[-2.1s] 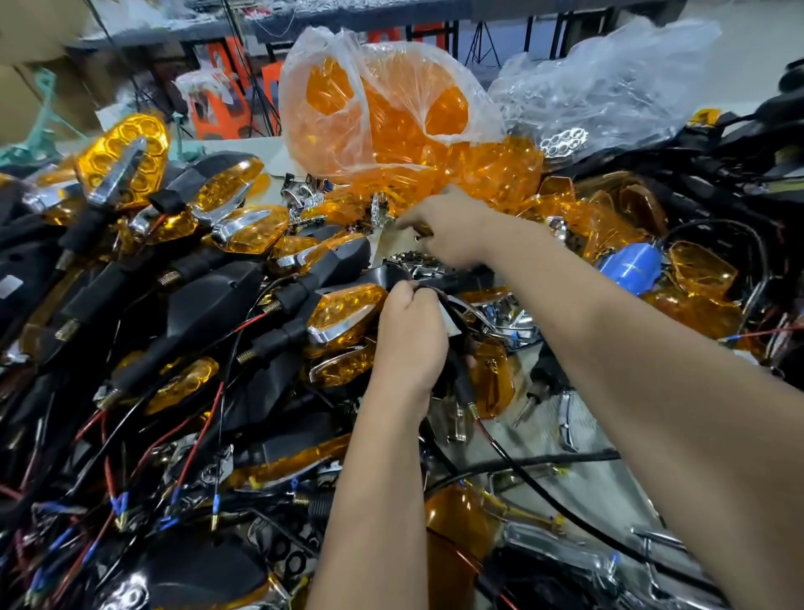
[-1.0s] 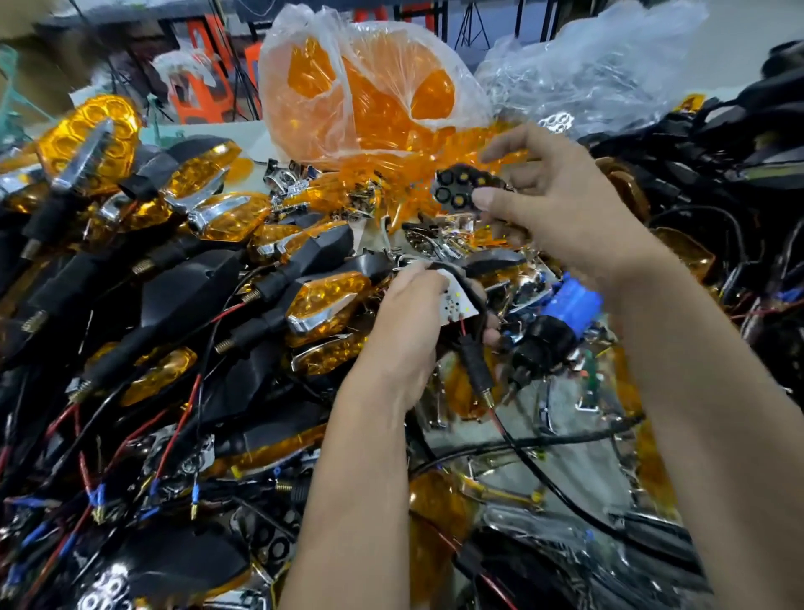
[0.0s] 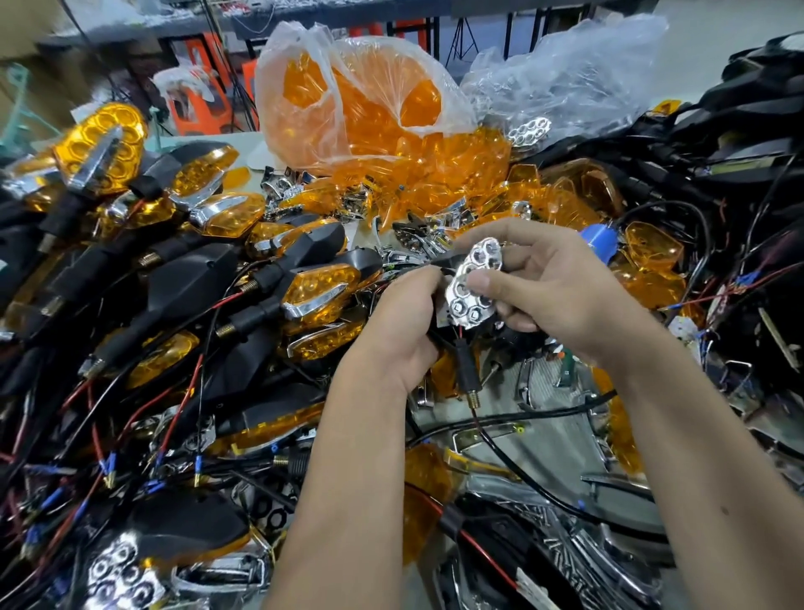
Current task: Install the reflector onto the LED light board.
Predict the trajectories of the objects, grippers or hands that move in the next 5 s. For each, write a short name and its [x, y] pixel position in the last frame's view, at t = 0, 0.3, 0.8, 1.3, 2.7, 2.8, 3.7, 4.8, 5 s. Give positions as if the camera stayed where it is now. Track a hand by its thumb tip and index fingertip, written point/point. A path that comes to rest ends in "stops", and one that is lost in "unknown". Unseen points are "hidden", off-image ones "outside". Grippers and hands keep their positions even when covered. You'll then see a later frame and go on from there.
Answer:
black turn signal base with LED board and cable: [452, 314] [457, 325] [453, 325] [445, 314] [476, 276] [469, 279] [471, 279] [478, 286] [468, 277]
chrome multi-hole reflector: [472, 284] [459, 302] [455, 304] [445, 291] [460, 261] [457, 262] [459, 263] [464, 266] [456, 259]
left hand: [445, 282]/[470, 278] [440, 281]/[474, 276] [448, 280]/[471, 278] [436, 265]/[472, 250] [460, 244]/[462, 238] [457, 246]/[463, 241] [460, 250]/[461, 237] [448, 245]/[450, 236] [450, 230]/[465, 236]
right hand: [466, 278]/[455, 246] [455, 298]/[429, 249] [449, 304]/[436, 265] [444, 292]/[443, 222] [473, 267]/[493, 275] [471, 268]/[485, 273] [469, 256]/[486, 275] [473, 249]/[495, 275] [469, 242]/[487, 272]

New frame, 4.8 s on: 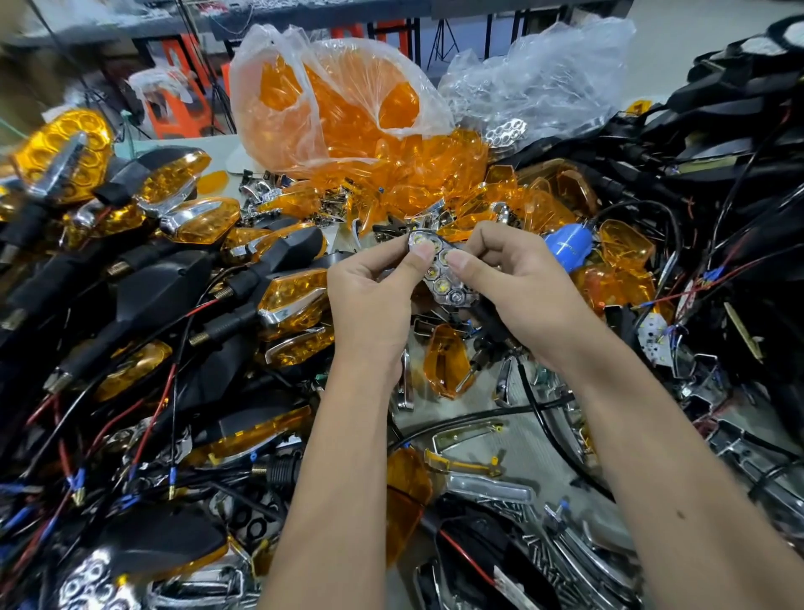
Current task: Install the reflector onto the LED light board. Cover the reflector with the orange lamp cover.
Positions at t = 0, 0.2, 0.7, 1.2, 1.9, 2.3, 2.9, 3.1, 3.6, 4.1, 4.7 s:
black turn signal base with LED board and cable: [455, 287] [444, 278] [387, 292] [391, 289] [425, 323] [426, 328] [411, 330] [409, 322] [452, 262] [450, 265] [423, 331]
chrome multi-hole reflector: [441, 268] [432, 261] [380, 275] [384, 272] hidden hidden hidden hidden hidden hidden hidden
orange lamp cover with chrome stripe: [447, 361] [447, 361] [447, 361] [467, 332] [420, 280] [420, 289] [410, 303] [407, 290] [437, 271] [432, 273] [419, 306]
left hand: [424, 247]/[426, 238] [425, 232]/[439, 238] [371, 245]/[390, 241] [387, 242]/[391, 232] [412, 272]/[431, 256] [414, 274]/[433, 261] [354, 226]/[449, 256] [342, 219]/[415, 247] [410, 239]/[432, 238] [400, 248]/[415, 245] [347, 211]/[401, 276]
right hand: [448, 251]/[471, 276] [444, 244]/[463, 274] [440, 249]/[455, 301] [447, 321]/[466, 331] [424, 276]/[413, 230] [425, 278]/[411, 241] [409, 303]/[397, 248] [402, 299]/[411, 251] [404, 300]/[419, 274] [410, 277]/[431, 266] [416, 305]/[407, 334]

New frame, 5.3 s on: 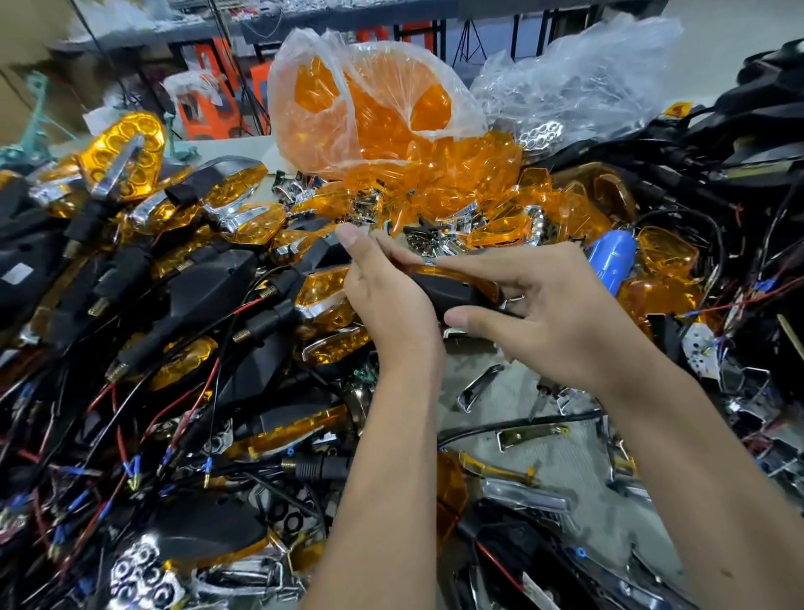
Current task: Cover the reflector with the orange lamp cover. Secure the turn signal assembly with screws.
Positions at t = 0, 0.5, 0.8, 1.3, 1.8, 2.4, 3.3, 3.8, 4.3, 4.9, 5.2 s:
black turn signal base with LED board and cable: [447, 294] [454, 297] [465, 311] [468, 311] [467, 314] [476, 278] [415, 274] [425, 239] [447, 264] [469, 254] [476, 247]
orange lamp cover with chrome stripe: [452, 275] [457, 279] [460, 283] [465, 289] [470, 295] hidden hidden [424, 263] [445, 289] [454, 266] [463, 257]
black turn signal base with LED board and cable: [518, 556] [518, 556] [518, 556] [518, 556] [518, 556] [518, 556] [498, 523] [509, 371] [502, 368] stops
left hand: [345, 228]/[413, 270] [369, 213]/[422, 274] [390, 215]/[452, 287] [408, 211]/[443, 287] [362, 227]/[411, 276] [461, 215]/[503, 223] [409, 216]/[415, 241] [404, 212]/[416, 222] [434, 237]/[447, 243] [423, 240]/[459, 236] [423, 237]/[446, 221]
right hand: [452, 311]/[440, 253] [455, 308]/[440, 272] [445, 333]/[445, 303] [447, 340]/[446, 284] [462, 341]/[459, 284] [484, 237]/[483, 276] [498, 538]/[488, 485] [481, 388]/[487, 361] [528, 491]/[516, 480] [462, 289]/[475, 252] [457, 264]/[459, 235]

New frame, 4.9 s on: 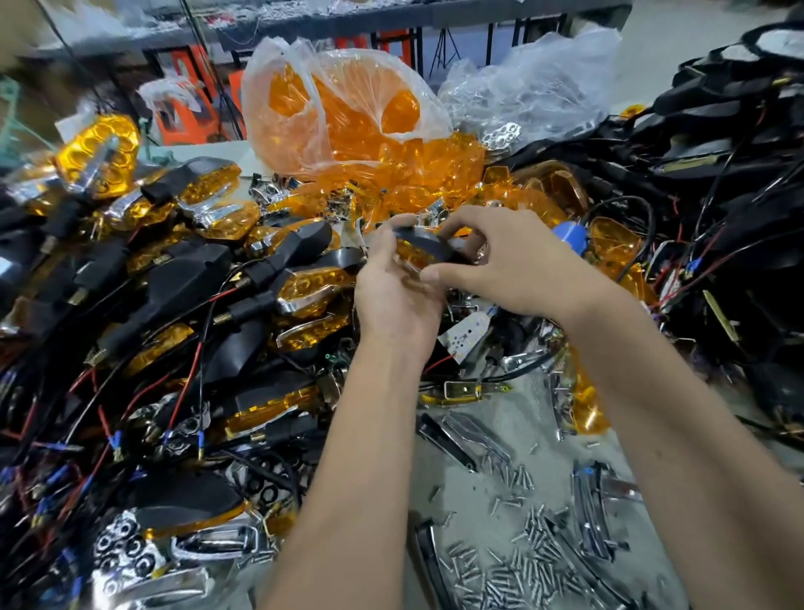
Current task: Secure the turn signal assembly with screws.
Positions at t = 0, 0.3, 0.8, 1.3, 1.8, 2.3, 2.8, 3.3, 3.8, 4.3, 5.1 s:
black turn signal base with LED board and cable: [430, 243] [436, 237] [428, 284] [424, 297] [417, 292] [425, 265] [422, 269] [406, 295] [394, 292] [411, 256] [419, 275]
orange lamp cover with chrome stripe: [416, 254] [424, 246] [430, 265] [423, 274] [414, 266] [412, 257] [410, 248] [404, 273] [390, 274] hidden hidden
left hand: [388, 232]/[419, 226] [387, 229]/[408, 213] [340, 218]/[414, 250] [333, 196]/[391, 255] [310, 205]/[354, 259] [343, 205]/[401, 260] [337, 220]/[392, 245] [397, 241]/[414, 237] [364, 221]/[391, 252] [390, 228]/[409, 237] [395, 243]/[430, 247]
right hand: [422, 274]/[435, 241] [418, 252]/[421, 227] [447, 257]/[435, 281] [426, 278]/[420, 298] [381, 280]/[399, 269] [420, 278]/[419, 261] [412, 292]/[431, 256] [417, 302]/[402, 254] [444, 312]/[468, 319] [492, 465]/[489, 451] [461, 335]/[461, 320]

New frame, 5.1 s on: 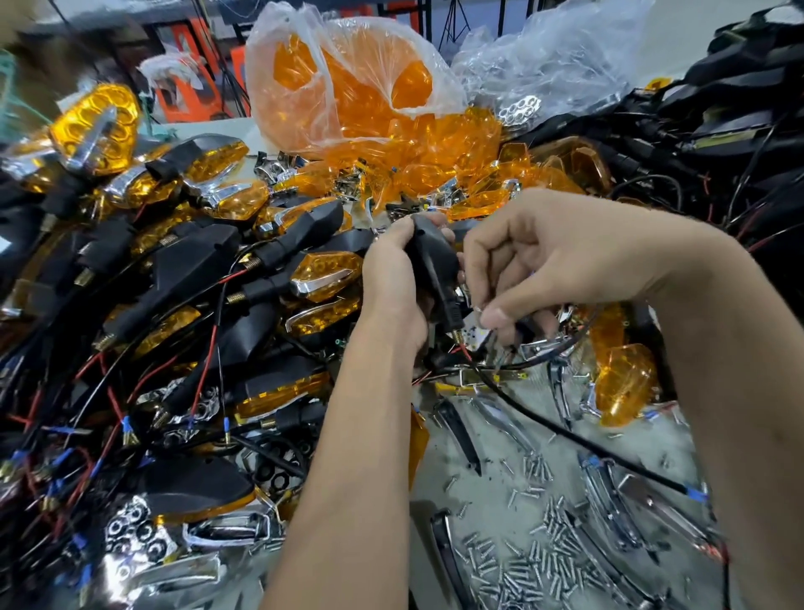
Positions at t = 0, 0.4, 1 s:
black turn signal base with LED board and cable: [433, 258] [448, 264] [453, 270]
small silver screw: [477, 316] [445, 217] [446, 230]
left hand: [408, 223]/[446, 227] [430, 204]/[461, 235] [428, 220]/[449, 242]
right hand: [480, 321]/[480, 305] [450, 223]/[449, 225] [446, 239]/[460, 243]

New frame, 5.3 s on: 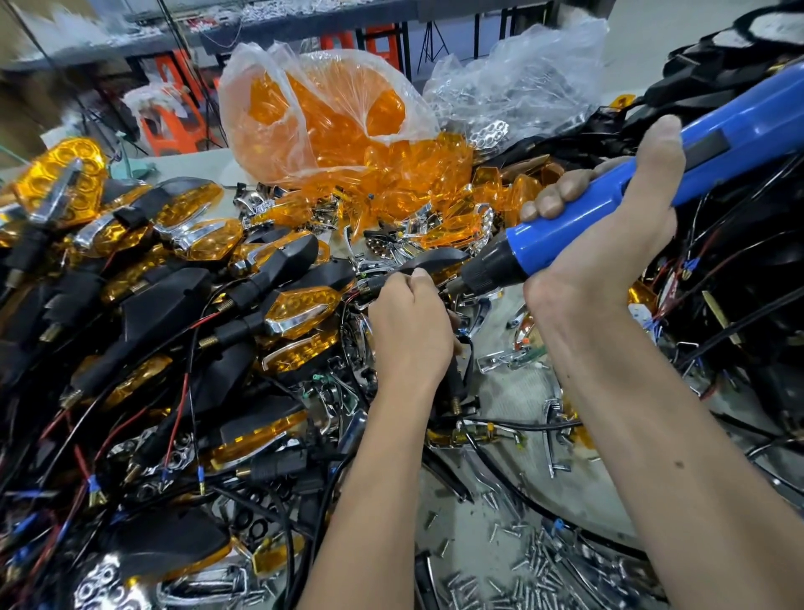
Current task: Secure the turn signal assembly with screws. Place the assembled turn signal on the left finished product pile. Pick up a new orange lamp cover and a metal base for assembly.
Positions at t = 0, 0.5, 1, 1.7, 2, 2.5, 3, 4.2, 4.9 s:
black turn signal base with LED board and cable: [450, 352] [463, 326] [426, 290] [440, 261] [424, 140] [146, 255] [153, 257] stops
orange lamp cover with chrome stripe: hidden hidden hidden [422, 262] [417, 106] [173, 239] stops
blue electric screwdriver: hidden hidden [588, 219] [500, 274] stops
plain orange lamp cover: hidden hidden hidden hidden hidden hidden hidden [412, 259] [432, 252]
chrome trim strip: hidden hidden hidden hidden hidden hidden hidden [460, 285] [454, 233]
left hand: [415, 269]/[436, 296] [448, 268]/[470, 295] [397, 269]/[427, 265] [418, 222]/[400, 275] [412, 190]/[470, 223] [50, 320]/[47, 320] [325, 222]/[329, 232] [398, 247]/[416, 253] [432, 259]/[439, 247]

